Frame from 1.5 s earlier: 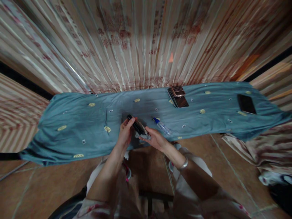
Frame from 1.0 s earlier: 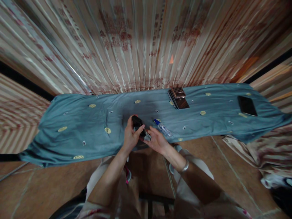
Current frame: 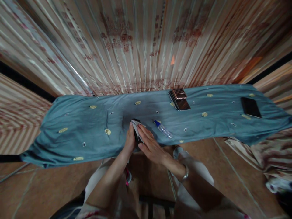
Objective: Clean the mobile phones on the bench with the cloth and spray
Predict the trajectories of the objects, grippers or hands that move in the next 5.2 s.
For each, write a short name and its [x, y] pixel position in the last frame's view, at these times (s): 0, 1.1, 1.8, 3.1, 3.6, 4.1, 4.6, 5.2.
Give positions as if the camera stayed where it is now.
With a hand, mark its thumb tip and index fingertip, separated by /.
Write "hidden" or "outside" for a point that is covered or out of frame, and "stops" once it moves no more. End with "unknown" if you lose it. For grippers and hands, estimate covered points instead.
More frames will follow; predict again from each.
black flip phone: [138, 134] [143, 136] [143, 136] [138, 124] [137, 132] [140, 131] [144, 137] [145, 138]
small grey cleaning cloth: [136, 127] [141, 122] [141, 121] [136, 132] [139, 128] [135, 129] [142, 124] [144, 124]
left hand: [132, 122]/[140, 124] [138, 124]/[145, 124] [142, 125]/[146, 125] [131, 121]/[140, 126] [132, 120]/[139, 122] [139, 126]/[141, 127] [143, 125]/[147, 125] [144, 125]/[144, 120]
right hand: [138, 145]/[137, 127] [142, 139]/[142, 121] [142, 138]/[139, 123] [138, 151]/[137, 131] [140, 145]/[141, 126] [138, 145]/[136, 127] [147, 129]/[140, 121] [152, 126]/[142, 120]

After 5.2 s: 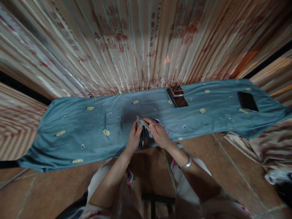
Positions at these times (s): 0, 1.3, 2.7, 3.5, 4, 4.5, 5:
black flip phone: [144, 137] [131, 126] [142, 121] [143, 118] [140, 121] [143, 116] [142, 126]
small grey cleaning cloth: [142, 123] [140, 135] hidden [141, 121] [142, 118] [138, 124] [142, 115]
left hand: [142, 124]/[142, 119] [125, 117]/[130, 118] [143, 127]/[137, 120] [144, 126]/[143, 122] [140, 123]/[143, 123] stops
right hand: [150, 124]/[140, 119] [144, 131]/[137, 129] unknown

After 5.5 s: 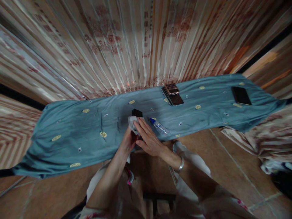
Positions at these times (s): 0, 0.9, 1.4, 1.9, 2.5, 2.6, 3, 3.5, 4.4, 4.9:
black flip phone: [137, 116] [141, 124] [136, 122] [134, 123] [137, 129] [139, 130] [142, 126] [136, 124] [144, 130] [149, 134]
small grey cleaning cloth: [133, 123] [146, 114] [146, 120] [144, 124] [137, 122] [139, 121] [142, 119] [145, 125] [155, 113] [162, 106]
left hand: [134, 122]/[138, 121] [143, 130]/[137, 121] [133, 123]/[129, 120] [140, 127]/[133, 119] [144, 132]/[141, 121] [145, 134]/[142, 121] [144, 128]/[134, 115] [134, 121]/[133, 118] [142, 128]/[141, 121] [146, 133]/[151, 129]
right hand: [135, 141]/[136, 120] [148, 119]/[146, 112] [142, 124]/[141, 117] [140, 128]/[137, 120] [143, 129]/[135, 121] [145, 127]/[137, 120] [145, 122]/[139, 118] [140, 130]/[137, 121] [160, 110]/[157, 113] [165, 105]/[161, 105]

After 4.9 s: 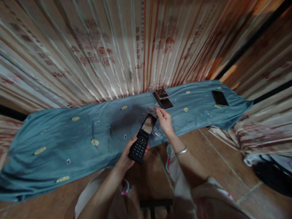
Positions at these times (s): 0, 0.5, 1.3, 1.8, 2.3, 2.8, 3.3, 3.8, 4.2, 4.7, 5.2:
black flip phone: [142, 138] [137, 139] [139, 138] [136, 135] [138, 139] [131, 133] [127, 128] [123, 122] [121, 124] [115, 124] [120, 124]
small grey cleaning cloth: [153, 111] [139, 115] [142, 110] [132, 118] [137, 113] [133, 115] [114, 134] [113, 129] [113, 134] [121, 139] [124, 125]
left hand: [138, 137]/[144, 134] [134, 134]/[141, 133] [137, 134]/[142, 131] [133, 133]/[137, 129] [136, 135]/[140, 130] [126, 132]/[134, 131] unknown
right hand: [156, 110]/[152, 110] [142, 126]/[137, 117] [143, 121]/[140, 111] [137, 132]/[131, 121] [140, 124]/[135, 115] [136, 128]/[132, 118] [120, 156]/[112, 139] [119, 145]/[114, 130] [118, 153]/[111, 136] [125, 155]/[118, 137] [126, 137]/[124, 120]

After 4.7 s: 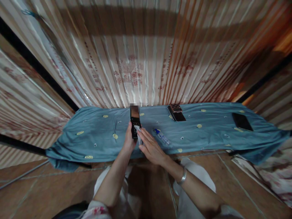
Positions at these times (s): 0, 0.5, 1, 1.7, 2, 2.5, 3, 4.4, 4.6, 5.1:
black flip phone: [136, 122] [139, 123] [149, 122] [150, 124] [152, 133] [154, 132] [148, 124] [149, 126] [153, 130] [155, 134]
small grey cleaning cloth: [138, 133] [142, 123] [150, 118] [148, 120] [153, 117] [162, 112] [152, 123] [145, 142] [150, 132] [162, 118]
left hand: [130, 121]/[138, 124] [137, 123]/[140, 122] [147, 124]/[149, 119] [148, 127]/[149, 123] [151, 130]/[152, 126] [152, 131]/[155, 126] [146, 123]/[148, 120] [145, 125]/[147, 128] [149, 127]/[152, 128] [155, 132]/[156, 128]
right hand: [139, 146]/[136, 132] [142, 133]/[142, 120] [147, 130]/[148, 118] [146, 132]/[145, 120] [151, 128]/[151, 116] [160, 121]/[160, 112] [151, 131]/[151, 121] [150, 142]/[141, 135] [154, 135]/[147, 126] [164, 122]/[161, 113]

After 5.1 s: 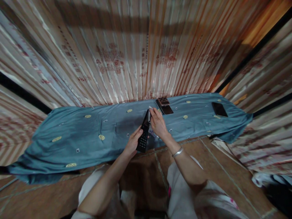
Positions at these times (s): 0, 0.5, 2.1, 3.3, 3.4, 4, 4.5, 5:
black flip phone: [144, 131] [138, 126] [140, 125] [144, 129] [143, 127] [139, 125] [136, 122] [135, 124]
small grey cleaning cloth: [150, 114] [139, 123] [137, 130] [153, 122] [150, 122] [146, 123] [136, 128] [130, 137]
left hand: [144, 129]/[144, 125] [134, 124]/[138, 122] [134, 123]/[141, 125] [142, 127]/[145, 124] [139, 126]/[143, 126] [135, 124]/[138, 125] [131, 121]/[135, 122] [129, 123]/[136, 126]
right hand: [152, 117]/[148, 108] [144, 128]/[136, 120] [141, 133]/[134, 125] [151, 114]/[151, 117] [149, 116]/[150, 120] [144, 124]/[143, 125] [141, 129]/[136, 124] [133, 141]/[128, 135]

